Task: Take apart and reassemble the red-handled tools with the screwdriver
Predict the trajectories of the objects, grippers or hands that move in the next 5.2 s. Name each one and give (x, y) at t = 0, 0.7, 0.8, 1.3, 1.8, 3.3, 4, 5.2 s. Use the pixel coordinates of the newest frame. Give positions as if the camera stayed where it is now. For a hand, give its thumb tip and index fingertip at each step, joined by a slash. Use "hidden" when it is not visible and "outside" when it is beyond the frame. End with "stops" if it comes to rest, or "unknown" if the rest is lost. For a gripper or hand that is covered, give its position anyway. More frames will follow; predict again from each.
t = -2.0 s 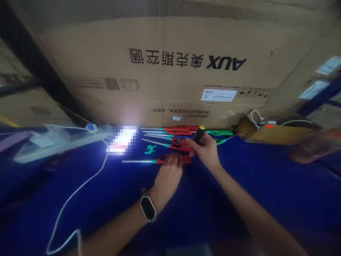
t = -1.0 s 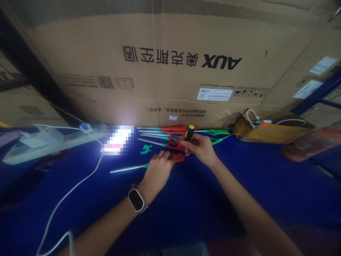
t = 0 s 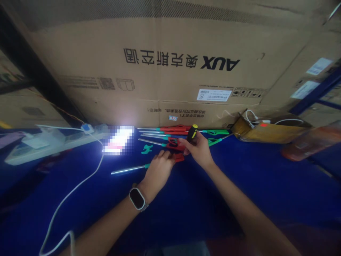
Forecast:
black and yellow screwdriver: (191, 135) (189, 135) (194, 133) (185, 154) (173, 159) stops
red long-nozzle lighter: (166, 160) (167, 161) (167, 160) (158, 161) (158, 144) (167, 134) (170, 126) (178, 136)
left hand: (173, 162)/(174, 161) (173, 162)/(174, 162) (172, 162)/(174, 160) (155, 165)/(159, 158) (155, 147)/(157, 141) (155, 137)/(154, 135) (165, 128)/(160, 129) (183, 140)/(176, 142)
right hand: (178, 139)/(185, 137) (179, 139)/(184, 138) (185, 136)/(187, 136) (181, 159)/(187, 161) (178, 158)/(181, 152) (185, 137)/(177, 134) (183, 141)/(183, 138) (205, 164)/(202, 150)

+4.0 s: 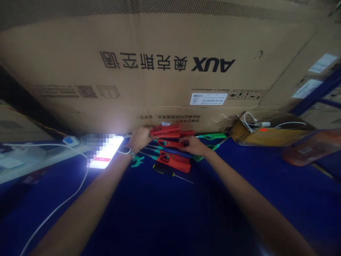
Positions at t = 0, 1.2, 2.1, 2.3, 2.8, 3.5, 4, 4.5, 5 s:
red long-nozzle lighter: (163, 132) (170, 145) (167, 142) (168, 141) (171, 142) stops
red long-nozzle lighter: (172, 161) (172, 161) (172, 161) (172, 161) (172, 161) (157, 170) (153, 171) (156, 180) (163, 175)
small green plastic trigger: (137, 162) hidden hidden hidden hidden (137, 163) (142, 161) (160, 161) (163, 160)
left hand: (158, 135)/(153, 136) (177, 149)/(169, 151) (149, 144)/(151, 140) (147, 158)/(151, 157) (154, 165)/(159, 159) (132, 164)/(131, 161) (139, 166)/(137, 167) (153, 168)/(155, 165) (155, 170)/(160, 164)
right hand: (178, 148)/(178, 144) (202, 175)/(197, 159) (168, 146)/(168, 137) (169, 144)/(165, 137) (177, 154)/(174, 154) (164, 171)/(164, 159) (163, 165)/(163, 160) (169, 161)/(171, 157) (172, 164)/(172, 160)

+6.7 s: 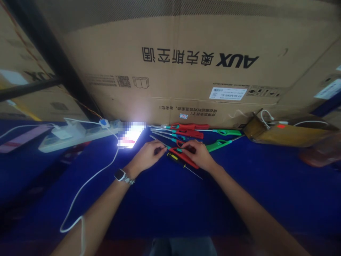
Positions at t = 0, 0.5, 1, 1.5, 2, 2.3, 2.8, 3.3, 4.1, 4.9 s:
black and yellow screwdriver: (179, 162) (179, 162) (178, 168) (179, 167) (185, 161) (198, 132) (203, 131) (196, 136) stops
red long-nozzle lighter: (182, 155) (196, 149) (196, 149) (196, 149) (196, 149) (196, 149) (196, 149) hidden hidden hidden
red long-nozzle lighter: hidden (181, 145) (183, 145) (182, 143) (174, 155) (173, 159) (176, 158) stops
small green plastic trigger: (180, 150) (181, 149) (183, 147) (185, 145) (185, 145) (185, 145) hidden hidden hidden hidden
left hand: (166, 149)/(166, 153) (174, 152)/(177, 150) (169, 146)/(171, 147) (169, 144)/(173, 141) (166, 157)/(167, 156) (173, 159)/(173, 156) (188, 163)/(190, 156) stops
right hand: (182, 150)/(181, 149) (191, 146)/(187, 145) (183, 171)/(182, 167) (188, 168)/(187, 164) (191, 165)/(190, 161) (195, 135)/(198, 137) (195, 131)/(197, 137) (189, 140)/(192, 141) (185, 137)/(190, 136) (183, 137)/(187, 135)

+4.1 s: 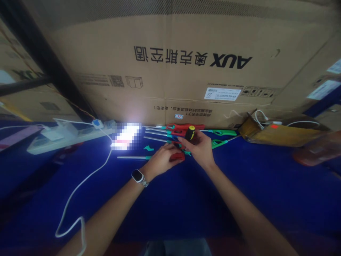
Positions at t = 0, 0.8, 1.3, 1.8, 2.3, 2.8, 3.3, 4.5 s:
black and yellow screwdriver: (189, 136) (189, 134) (191, 133) (191, 132) (192, 139) (187, 135) (186, 136) (195, 140)
right hand: (179, 138)/(184, 137) (176, 138)/(181, 136) (184, 138)/(180, 139) (186, 141)/(181, 142) (180, 152)/(185, 149) (180, 149)/(184, 149) (181, 150)/(182, 151) (182, 148)/(186, 148)

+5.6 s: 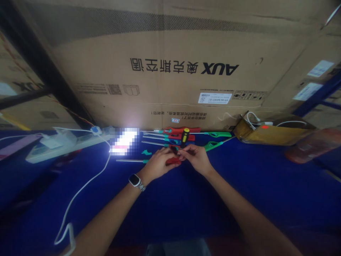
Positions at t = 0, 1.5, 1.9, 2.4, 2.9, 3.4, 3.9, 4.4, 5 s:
black and yellow screwdriver: (184, 139) (187, 141) (182, 138) (187, 136) (192, 133) (181, 150) (180, 151) (176, 146) hidden
red long-nozzle lighter: (168, 161) (168, 161) (168, 161) (168, 161) (167, 160) (168, 161) (167, 161) (164, 161) (175, 148)
small green nozzle collar: (145, 161) (145, 162) (145, 161) (145, 161) (145, 161) (144, 161) hidden hidden (163, 140)
left hand: (179, 165)/(178, 160) (179, 165)/(180, 159) (179, 165)/(180, 159) (178, 165)/(179, 158) (179, 159)/(180, 159) (179, 158)/(179, 160) (170, 149)/(171, 152) (165, 149)/(172, 151) (135, 130)/(132, 128)
right hand: (178, 151)/(181, 154) (177, 152)/(180, 150) (178, 151)/(177, 152) (180, 149)/(179, 150) (184, 145)/(184, 147) (186, 160)/(188, 164) (181, 158)/(183, 157) (164, 166)/(168, 159) (180, 154)/(182, 152)

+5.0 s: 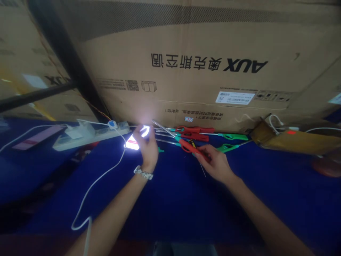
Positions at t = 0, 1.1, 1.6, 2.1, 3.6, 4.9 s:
red long-nozzle lighter: (189, 147) (186, 148) (187, 152) (184, 150) (168, 145) (160, 143)
small green nozzle collar: (177, 139) (181, 136) (182, 137) hidden (206, 129) hidden
left hand: (152, 127)/(147, 125) (186, 133)/(186, 142) (185, 134)/(190, 143) (190, 148)/(187, 153) (174, 147)/(172, 150) (169, 140)/(166, 149)

